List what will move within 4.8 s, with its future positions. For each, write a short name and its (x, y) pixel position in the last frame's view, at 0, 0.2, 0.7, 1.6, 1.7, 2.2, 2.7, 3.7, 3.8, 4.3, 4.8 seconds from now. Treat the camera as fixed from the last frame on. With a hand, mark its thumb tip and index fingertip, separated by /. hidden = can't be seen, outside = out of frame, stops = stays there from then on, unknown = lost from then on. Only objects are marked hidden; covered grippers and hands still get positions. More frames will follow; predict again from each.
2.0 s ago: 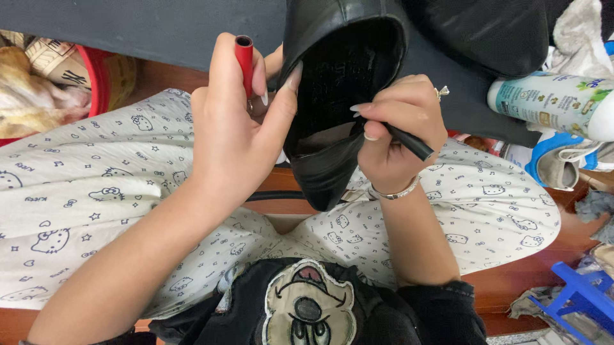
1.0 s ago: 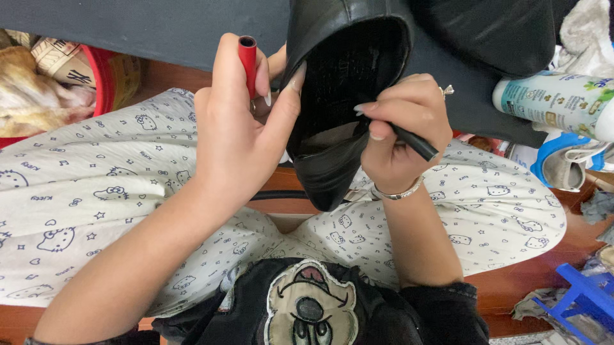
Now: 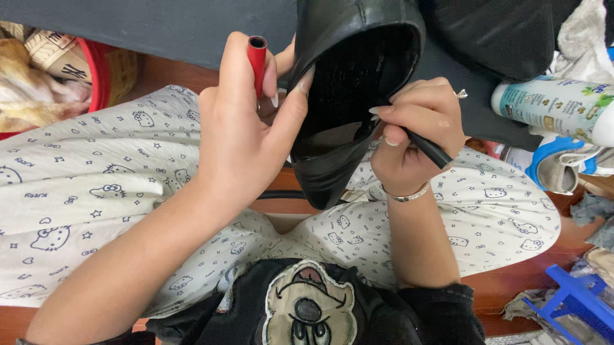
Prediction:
left hand: (301, 81)/(261, 86) (304, 79)/(261, 84) (298, 83)/(261, 76) (299, 84)/(262, 77) (299, 84)/(261, 77) (299, 85)/(262, 77) (295, 88)/(260, 69) stops
right hand: (383, 127)/(387, 109) (377, 128)/(383, 111) (376, 126)/(381, 113) (378, 132)/(383, 113) (378, 131)/(383, 114) (375, 133)/(380, 117) (375, 128)/(382, 115) (371, 130)/(377, 120) (374, 134)/(379, 120) (369, 129)/(376, 119) (373, 133)/(378, 119)

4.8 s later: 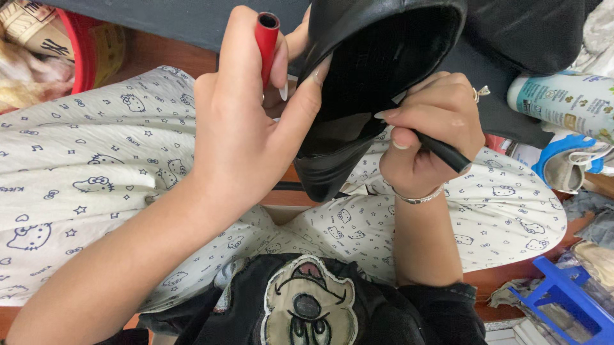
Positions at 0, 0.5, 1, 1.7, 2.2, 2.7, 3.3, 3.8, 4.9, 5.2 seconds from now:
black marker pen: (423, 139) (415, 135) (421, 138) (410, 140) (410, 145) (407, 143) (401, 145) (408, 146) (427, 147) (419, 149)
right hand: (391, 127)/(395, 112) (382, 123)/(389, 112) (388, 130)/(389, 114) (375, 134)/(378, 116) (377, 149)/(378, 123) (367, 141)/(375, 120) (365, 146)/(372, 125) (367, 146)/(376, 125) (393, 160)/(398, 123) (383, 152)/(390, 126)

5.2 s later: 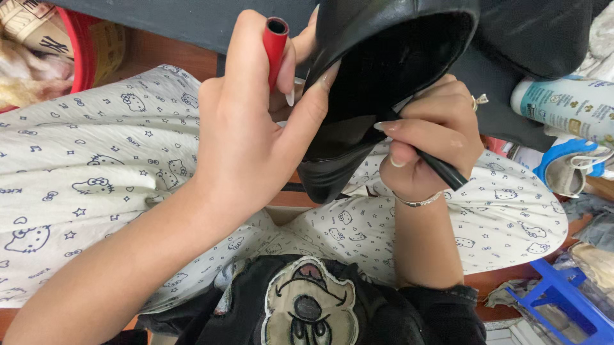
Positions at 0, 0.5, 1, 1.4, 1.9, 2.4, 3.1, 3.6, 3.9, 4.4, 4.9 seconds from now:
black pointed leather shoe: (370, 86) (369, 86) (339, 93) (333, 81) (330, 82) (329, 81) (331, 82) (328, 86) stops
black marker pen: (422, 150) (425, 147) (450, 151) (403, 119) (395, 123) (397, 126) (398, 129) (399, 131) (397, 130) (399, 136) (400, 137)
red marker cap: (274, 48) (274, 48) (224, 36) (239, 49) (254, 60) (255, 57) (257, 56) (255, 55) (255, 57) (258, 60) (258, 61)
left hand: (319, 79)/(276, 64) (317, 80)/(275, 62) (287, 54)/(229, 48) (295, 71)/(250, 33) (308, 85)/(263, 10) (308, 83)/outside (312, 87)/(269, 61) (311, 85)/(260, 68) (312, 87)/(258, 78) (313, 93)/(258, 85) (318, 93)/(271, 70)
right hand: (387, 154)/(393, 127) (391, 152)/(396, 123) (452, 145)/(471, 147) (405, 98)/(411, 126) (393, 86)/(396, 119) (399, 90)/(397, 125) (399, 88)/(395, 128) (400, 89)/(398, 127) (396, 89)/(396, 127) (401, 94)/(400, 127) (404, 96)/(399, 129)

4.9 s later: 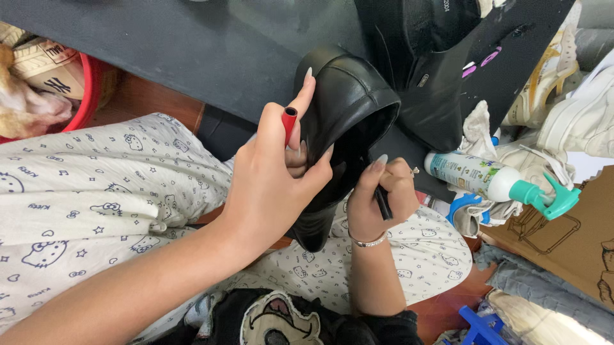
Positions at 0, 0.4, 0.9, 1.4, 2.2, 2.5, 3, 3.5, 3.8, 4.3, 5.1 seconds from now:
black marker pen: (377, 187) (376, 186) (376, 184) (376, 184) (379, 182) (378, 180) (373, 181) (373, 181) (369, 183) (376, 184) (456, 191)
red marker cap: (289, 125) (288, 124) (287, 125) (285, 126) (284, 125) (284, 125) (282, 124) (281, 121) (279, 123) (277, 121) (271, 60)
left hand: (328, 151)/(298, 132) (329, 150)/(306, 110) (328, 149)/(291, 138) (327, 149)/(304, 109) (326, 145)/(287, 138) (327, 146)/(285, 137) (327, 144)/(285, 137) (328, 144)/(290, 131) (330, 143)/(287, 133) (325, 140)/(285, 133) (303, 80)/(278, 81)
right hand: (380, 159)/(376, 181) (376, 157)/(372, 181) (378, 156)/(378, 179) (378, 158)/(380, 179) (381, 155)/(383, 176) (375, 153)/(377, 172) (365, 156)/(371, 174) (367, 153)/(373, 174) (360, 157)/(370, 175) (374, 162)/(375, 172) (481, 196)/(464, 209)

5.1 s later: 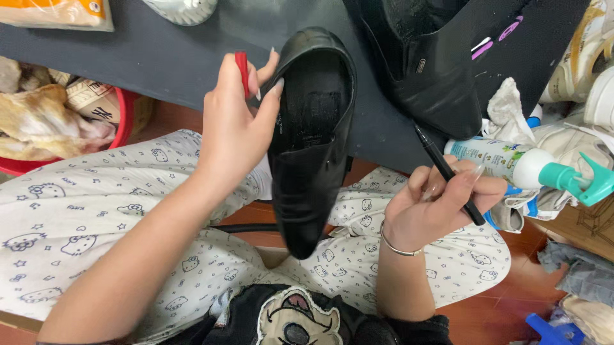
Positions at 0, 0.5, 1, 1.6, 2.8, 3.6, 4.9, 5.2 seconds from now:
black pointed leather shoe: (309, 142) (302, 137) (313, 139) (316, 139) (314, 137) (315, 136) stops
black marker pen: (448, 172) (447, 177) (397, 195) (350, 169) (339, 174) (343, 172) (352, 168) (362, 168)
red marker cap: (242, 73) (256, 75) (265, 118) (273, 126) stops
left hand: (275, 86)/(249, 90) (273, 91)/(252, 88) (280, 121)/(255, 127) (289, 128)/(285, 111) (291, 126)/(290, 91) (290, 131)/(287, 101) (293, 131)/(283, 116) (293, 129)/(282, 118)
right hand: (473, 174)/(460, 190) (470, 174)/(460, 190) (412, 192)/(417, 195) (330, 162)/(340, 156) (320, 165)/(329, 161) (336, 165)/(334, 161) (342, 156)/(342, 155) (352, 155)/(352, 154)

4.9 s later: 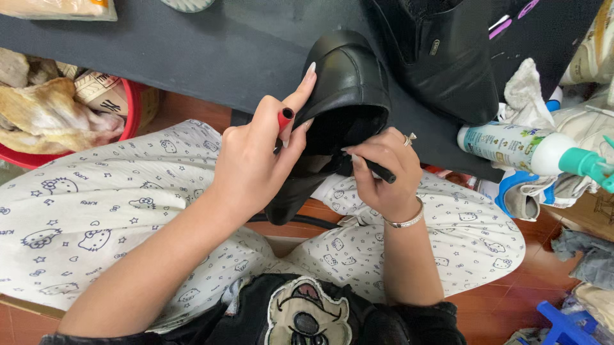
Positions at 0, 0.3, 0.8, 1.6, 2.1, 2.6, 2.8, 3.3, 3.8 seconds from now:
black pointed leather shoe: (330, 131) (330, 128) (327, 136) (347, 100) (361, 106) stops
black marker pen: (365, 162) (375, 162) (374, 166) (509, 194) (476, 181) (461, 215) (453, 215) (418, 200) (442, 211)
red marker cap: (284, 121) (285, 117) (280, 119) (230, 63) (276, 121) (356, 181) (357, 184) (344, 184) (374, 212)
left hand: (303, 125)/(292, 110) (302, 123)/(291, 112) (302, 126)/(290, 108) (283, 69)/(247, 64) (305, 128)/(275, 96) (346, 188)/(358, 172) (350, 193)/(360, 177) (339, 194)/(342, 184) (372, 223)/(367, 213)
right hand: (353, 149)/(354, 149) (365, 148)/(365, 147) (366, 149)/(365, 152) (544, 201)/(512, 192) (492, 202)/(479, 180) (515, 240)/(474, 211) (502, 236)/(464, 209) (445, 212)/(413, 194) (473, 216)/(439, 210)

